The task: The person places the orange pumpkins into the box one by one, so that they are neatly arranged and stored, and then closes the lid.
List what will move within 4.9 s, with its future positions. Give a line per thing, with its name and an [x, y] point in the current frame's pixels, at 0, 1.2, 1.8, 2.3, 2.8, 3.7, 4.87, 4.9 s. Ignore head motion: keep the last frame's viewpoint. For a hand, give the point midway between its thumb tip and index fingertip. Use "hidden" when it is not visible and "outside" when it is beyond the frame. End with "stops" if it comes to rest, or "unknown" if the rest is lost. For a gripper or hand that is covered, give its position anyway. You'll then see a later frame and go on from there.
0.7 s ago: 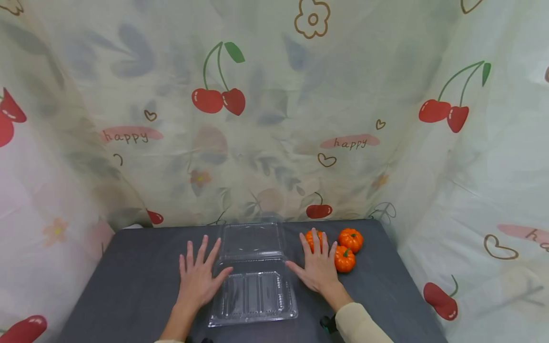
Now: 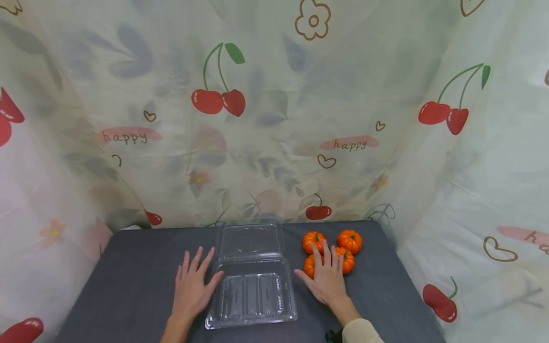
small orange pumpkin: [311, 267] [313, 267] [310, 268] [309, 270] [308, 269] [304, 257] [282, 264] [281, 264]
left hand: [221, 256] [216, 264] [218, 266] [218, 265] [218, 268] stops
right hand: [304, 254] [312, 259] [303, 264] [306, 260] [307, 255] [303, 249] [283, 259] [283, 260]

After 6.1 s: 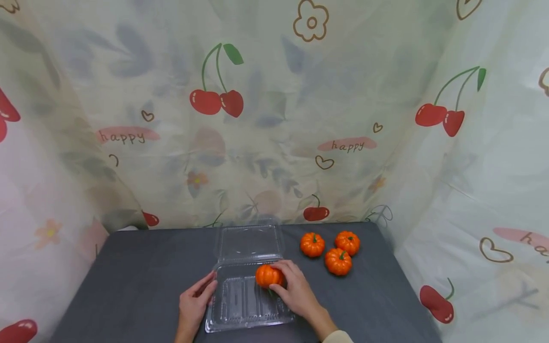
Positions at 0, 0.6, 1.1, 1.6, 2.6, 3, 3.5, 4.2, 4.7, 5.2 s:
small orange pumpkin: [269, 276] [269, 277] [269, 279] [268, 281] [269, 280] [268, 284] [269, 280] [269, 281] [268, 287] [268, 288]
right hand: [270, 272] [270, 273] [270, 271] [268, 275] [269, 275] [267, 275] [267, 277] [267, 277] [267, 272] [277, 255]

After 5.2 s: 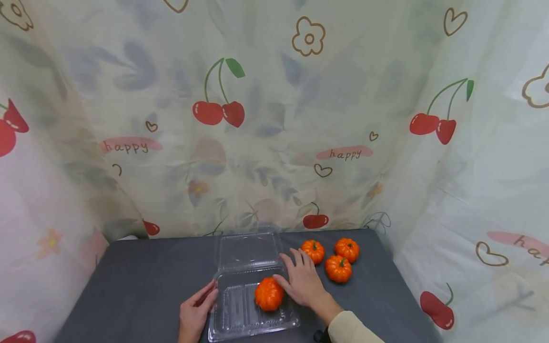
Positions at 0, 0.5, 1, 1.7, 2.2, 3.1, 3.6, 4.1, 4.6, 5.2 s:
small orange pumpkin: [313, 252] [313, 252] [313, 252] [310, 249] [309, 253] [305, 257] [305, 259] [305, 249] [293, 238] [276, 244]
right hand: [277, 261] [291, 254] [299, 250] [303, 243] [304, 247] [296, 249] [299, 249] [299, 240] [292, 230] [276, 236]

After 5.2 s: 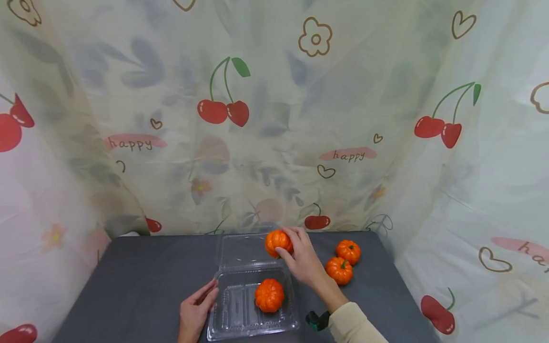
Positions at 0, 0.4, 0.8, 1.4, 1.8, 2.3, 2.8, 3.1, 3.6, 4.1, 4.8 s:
small orange pumpkin: [279, 244] [267, 254] [253, 268] [244, 288] [239, 295] [238, 301] [236, 292] stops
right hand: [278, 236] [267, 249] [253, 263] [244, 285] [240, 291] [239, 295] [237, 289] [237, 287] [239, 286] [236, 287] [241, 275]

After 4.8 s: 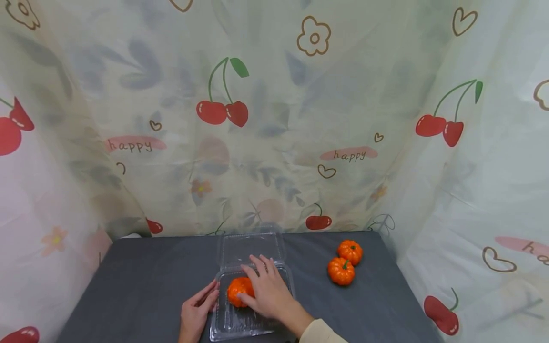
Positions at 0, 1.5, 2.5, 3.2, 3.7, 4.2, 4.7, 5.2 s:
small orange pumpkin: [341, 272] [341, 272] [341, 272] [341, 272] [341, 272] [339, 270] [333, 271] [323, 270]
right hand: [242, 276] [270, 263] [298, 265] [319, 264] [326, 267] [331, 267] [326, 266] [315, 262]

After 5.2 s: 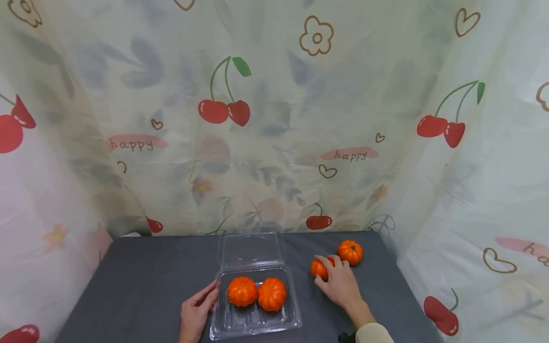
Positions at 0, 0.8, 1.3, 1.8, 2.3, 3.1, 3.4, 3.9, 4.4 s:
small orange pumpkin: [323, 270] [302, 261] [294, 260] [285, 264] [276, 274] [261, 290] [252, 297] [245, 308] [242, 312]
right hand: [315, 262] [297, 250] [289, 250] [281, 254] [273, 263] [258, 278] [252, 284] [245, 296] [242, 300]

